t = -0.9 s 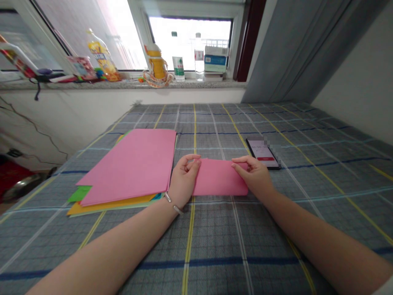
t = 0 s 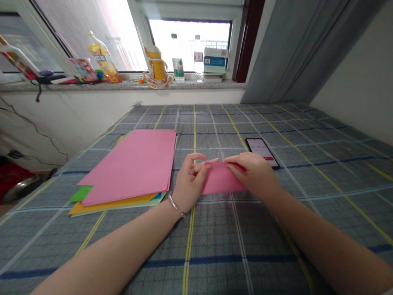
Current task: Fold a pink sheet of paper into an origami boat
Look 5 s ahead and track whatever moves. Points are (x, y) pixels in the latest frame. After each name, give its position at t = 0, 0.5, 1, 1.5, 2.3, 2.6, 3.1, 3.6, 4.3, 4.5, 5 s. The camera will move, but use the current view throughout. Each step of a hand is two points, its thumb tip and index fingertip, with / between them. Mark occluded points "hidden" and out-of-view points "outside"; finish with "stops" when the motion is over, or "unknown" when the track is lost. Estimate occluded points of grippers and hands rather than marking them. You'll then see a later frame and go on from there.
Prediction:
pink sheet of paper: (221, 178) (223, 176) (227, 165) (231, 165) (223, 176) (220, 175) (218, 171) (218, 175) (220, 175) (220, 175) (217, 176)
left hand: (211, 165)/(205, 160) (214, 172)/(210, 166) (211, 169)/(209, 168) (210, 165)/(209, 167) (217, 176)/(223, 171) (209, 167)/(217, 165) (199, 157)/(203, 154) (200, 164)/(204, 163) (204, 165)/(209, 165) stops
right hand: (228, 165)/(224, 164) (227, 169)/(224, 170) (241, 158)/(237, 159) (244, 159)/(240, 158) (228, 173)/(226, 174) (230, 168)/(228, 168) (235, 160)/(234, 154) (232, 164)/(229, 160) (234, 165)/(226, 164) (231, 166)/(223, 166) (219, 182)/(218, 163)

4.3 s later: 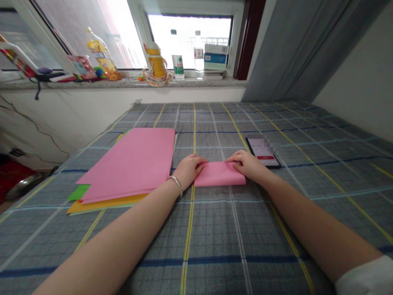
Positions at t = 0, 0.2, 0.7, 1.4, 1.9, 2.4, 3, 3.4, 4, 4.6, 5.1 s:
pink sheet of paper: (220, 174) (220, 174) (217, 175) (219, 176) (218, 177) (218, 177) (218, 177) (219, 178) (217, 170) (219, 169) (217, 162)
left hand: (204, 164)/(208, 164) (204, 164)/(210, 164) (204, 166)/(211, 165) (214, 180)/(213, 164) (218, 189)/(217, 164) (204, 191)/(207, 165) (202, 191)/(203, 164) (216, 196)/(217, 171) (218, 185)/(215, 184) (214, 177)/(214, 177) (206, 168)/(207, 168)
right hand: (234, 164)/(226, 163) (231, 165)/(223, 165) (218, 181)/(218, 162) (215, 187)/(218, 162) (217, 191)/(218, 161) (232, 192)/(229, 160) (233, 192)/(230, 162) (224, 192)/(218, 169) (225, 182)/(224, 184) (233, 176)/(230, 179) (246, 164)/(246, 162)

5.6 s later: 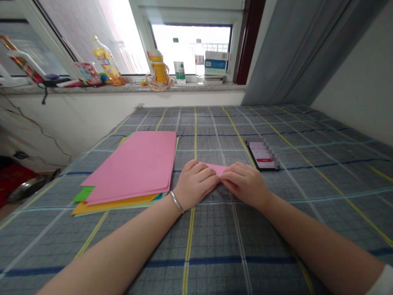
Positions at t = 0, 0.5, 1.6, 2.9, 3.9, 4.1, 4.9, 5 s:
left hand: (217, 180)/(216, 180) (213, 176)/(211, 179) (197, 167)/(195, 170) (211, 183)/(217, 173) (210, 182)/(213, 157) (209, 183)/(213, 160) (207, 185)/(214, 167) (208, 184)/(214, 169)
right hand: (224, 179)/(224, 181) (227, 178)/(227, 181) (243, 167)/(243, 170) (241, 165)/(240, 158) (233, 186)/(215, 182) (236, 194)/(217, 186) (227, 179)/(238, 187) (227, 177)/(237, 184)

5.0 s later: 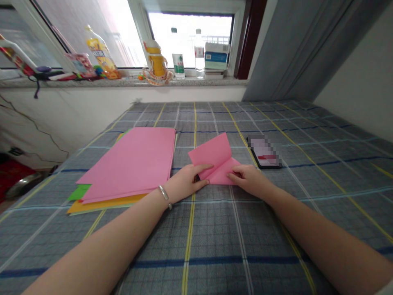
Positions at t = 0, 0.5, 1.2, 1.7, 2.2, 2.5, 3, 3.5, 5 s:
left hand: (208, 182)/(214, 166) (208, 177)/(215, 169) (204, 177)/(211, 164) (207, 175)/(209, 161) (209, 178)/(218, 170) (210, 178)/(218, 172) (211, 177)/(218, 172) (214, 176)/(217, 172) (206, 181)/(219, 176)
right hand: (227, 175)/(238, 182) (226, 170)/(232, 176) (226, 170)/(233, 176) (226, 170)/(233, 176) (226, 169)/(233, 175) (227, 169)/(232, 171) (226, 170)/(224, 169) (220, 174)/(225, 173) (224, 182)/(224, 167)

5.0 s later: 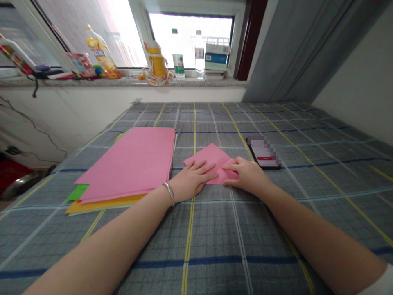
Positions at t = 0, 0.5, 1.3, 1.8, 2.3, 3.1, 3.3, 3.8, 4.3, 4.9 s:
pink sheet of paper: (216, 164) (216, 162) (217, 165) (217, 166) (218, 166) (221, 167) (222, 166) (217, 161) (213, 150) (214, 165)
left hand: (206, 182)/(219, 177) (217, 180)/(224, 170) (211, 182)/(219, 171) (206, 180)/(215, 171) (202, 180)/(212, 172) (212, 182)/(220, 174) (209, 179)/(218, 169) (201, 170)/(207, 165) (207, 160)/(209, 166) (203, 161)/(201, 157)
right hand: (224, 182)/(223, 168) (223, 183)/(223, 167) (233, 185)/(230, 162) (238, 185)/(237, 160) (244, 186)/(243, 162) (238, 175)/(243, 177) (236, 170)/(240, 175) (241, 157)/(231, 171) (232, 169)/(232, 159) (237, 177)/(239, 180)

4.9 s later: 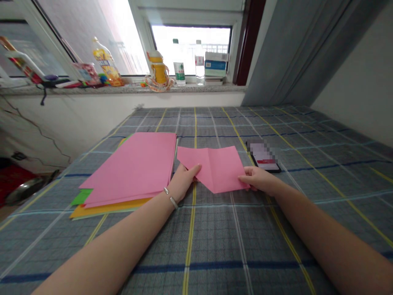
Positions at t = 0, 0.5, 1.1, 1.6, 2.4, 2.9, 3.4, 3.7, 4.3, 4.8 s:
pink sheet of paper: (214, 169) (219, 176) (219, 178) (218, 181) (219, 181) (218, 178) stops
left hand: (204, 165)/(202, 161) (205, 171)/(199, 162) (203, 176)/(196, 157) (203, 176)/(201, 164) (213, 189)/(214, 170) (213, 190)/(215, 172) (211, 190)/(216, 172) (212, 187)/(215, 169) (216, 197)/(213, 170) (216, 195)/(212, 172)
right hand: (237, 180)/(239, 184) (239, 176)/(242, 157) (248, 180)/(234, 174) (245, 185)/(231, 179) (242, 192)/(236, 194) (236, 188)/(231, 190) (228, 178)/(236, 182) (224, 176)/(228, 179) (219, 175)/(225, 178) (220, 174)/(226, 177)

